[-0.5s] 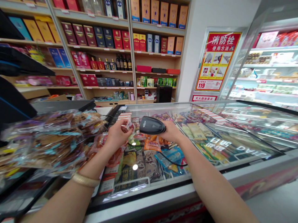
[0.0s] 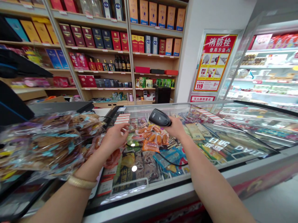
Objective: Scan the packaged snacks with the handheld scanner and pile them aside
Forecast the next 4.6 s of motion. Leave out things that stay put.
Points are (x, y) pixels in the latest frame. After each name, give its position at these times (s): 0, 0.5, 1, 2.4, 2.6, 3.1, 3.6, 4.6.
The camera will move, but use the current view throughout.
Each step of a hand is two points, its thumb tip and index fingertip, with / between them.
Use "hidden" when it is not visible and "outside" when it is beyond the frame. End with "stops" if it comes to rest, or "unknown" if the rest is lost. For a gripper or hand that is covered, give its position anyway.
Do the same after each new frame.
black handheld barcode scanner: (160, 118) (158, 121) (156, 122) (158, 121) (158, 122) (156, 123) (151, 128) (157, 122)
orange sausage snack packet: hidden (119, 139) (124, 123) (150, 137) stops
small red and clear snack packet: hidden hidden hidden hidden (112, 133) (114, 133) (121, 128) (138, 132)
left hand: (130, 132)/(131, 126) (122, 142)/(122, 138) (121, 122)/(121, 126) (119, 130)/(119, 129) (112, 134)/(111, 133) (111, 138)/(116, 129) (124, 131)/(125, 125) (135, 135)/(138, 127)
right hand: (161, 126)/(162, 123) (160, 128)/(160, 125) (159, 130)/(158, 127) (160, 128)/(160, 125) (160, 128)/(160, 126) (159, 130)/(158, 127) (157, 134)/(155, 131) (159, 129)/(158, 125)

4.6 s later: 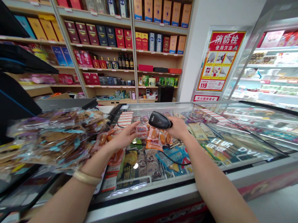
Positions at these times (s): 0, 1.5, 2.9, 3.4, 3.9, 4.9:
small red and clear snack packet: (142, 130) (132, 145) stops
orange sausage snack packet: hidden hidden (122, 125) (115, 120) (116, 119) (126, 119)

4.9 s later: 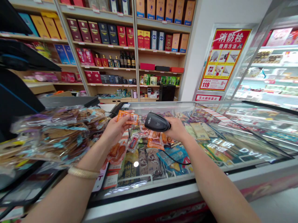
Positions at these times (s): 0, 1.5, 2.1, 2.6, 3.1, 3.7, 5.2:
orange sausage snack packet: (128, 118) (143, 144) stops
orange sausage snack packet: hidden (121, 136) (119, 120) (127, 120) (134, 123) (145, 129) hidden
left hand: (131, 116)/(133, 112) (123, 134)/(127, 126) (119, 113)/(119, 115) (135, 121)/(133, 122) (138, 123)/(135, 122) (142, 131)/(143, 120) (129, 123)/(130, 120)

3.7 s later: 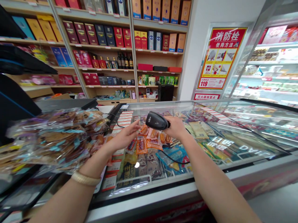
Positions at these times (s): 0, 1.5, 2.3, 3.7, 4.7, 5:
black handheld barcode scanner: (157, 121) (155, 123) (153, 126) (155, 121) (149, 128) (155, 121)
small red snack packet: hidden (124, 127) (131, 125) hidden hidden hidden
orange sausage snack packet: hidden hidden hidden (108, 139) (122, 130) (131, 129)
left hand: (140, 132)/(141, 121) (127, 124)/(128, 121) (134, 128)/(129, 125) (110, 154)/(114, 152) (125, 129)/(126, 128) (134, 128)/(135, 126)
right hand: (162, 128)/(159, 123) (160, 129)/(157, 124) (161, 131)/(156, 127) (162, 127)/(159, 124) (155, 135)/(152, 129) (161, 127)/(159, 123)

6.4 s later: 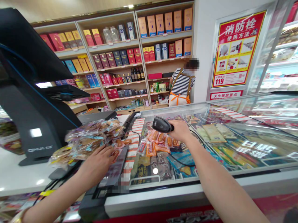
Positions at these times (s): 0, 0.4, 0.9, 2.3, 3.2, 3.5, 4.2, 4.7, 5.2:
black handheld barcode scanner: (162, 125) (162, 125) (160, 127) (152, 138) (163, 124) (162, 124) (160, 127) (156, 131) (157, 129)
orange sausage snack packet: (119, 144) (119, 144) (119, 144) (133, 138) (152, 132) hidden hidden hidden hidden
small red and clear snack packet: hidden hidden hidden hidden hidden hidden (128, 133) (134, 127) (135, 129)
left hand: (107, 161)/(119, 156) (112, 159)/(119, 155) (116, 148)/(115, 151) (131, 137)/(130, 139) (153, 131)/(157, 128) (134, 135)/(137, 133) (131, 138)/(132, 137) (136, 129)/(135, 122) (136, 131)/(136, 124)
right hand: (167, 131)/(165, 126) (166, 131)/(164, 126) (166, 133)/(162, 129) (159, 143)/(153, 136) (169, 129)/(167, 125) (167, 130)/(166, 126) (165, 131)/(163, 129) (160, 137)/(157, 131) (162, 135)/(159, 130)

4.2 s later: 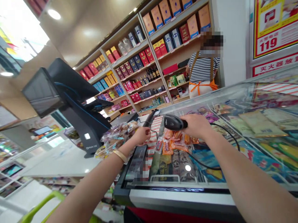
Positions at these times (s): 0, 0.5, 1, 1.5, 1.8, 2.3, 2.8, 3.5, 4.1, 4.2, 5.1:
black handheld barcode scanner: (175, 123) (171, 128) (172, 125) (175, 123) (175, 123) (174, 125) (173, 125) (171, 132) (172, 131) (173, 129) (176, 125)
small red and clear snack packet: (146, 131) (148, 126) (149, 127) (163, 129) hidden hidden hidden hidden hidden hidden hidden
orange sausage snack packet: hidden hidden hidden hidden hidden hidden (143, 132) (148, 134) (152, 134) (153, 134) hidden
left hand: (150, 135)/(151, 134) (149, 128)/(148, 121) (150, 130)/(150, 122) (166, 129)/(166, 124) (143, 141)/(147, 139) (143, 142)/(145, 144) (147, 132)/(145, 131) (149, 137)/(150, 133) (152, 136)/(152, 132) (153, 136)/(152, 132) (109, 130)/(106, 127)
right hand: (181, 127)/(180, 125) (176, 134)/(173, 128) (178, 131)/(175, 126) (181, 128)/(178, 124) (181, 128)/(178, 124) (181, 130)/(178, 127) (181, 130)/(179, 128) (179, 135)/(173, 130) (178, 135)/(173, 130) (179, 133)/(176, 130) (183, 129)/(179, 126)

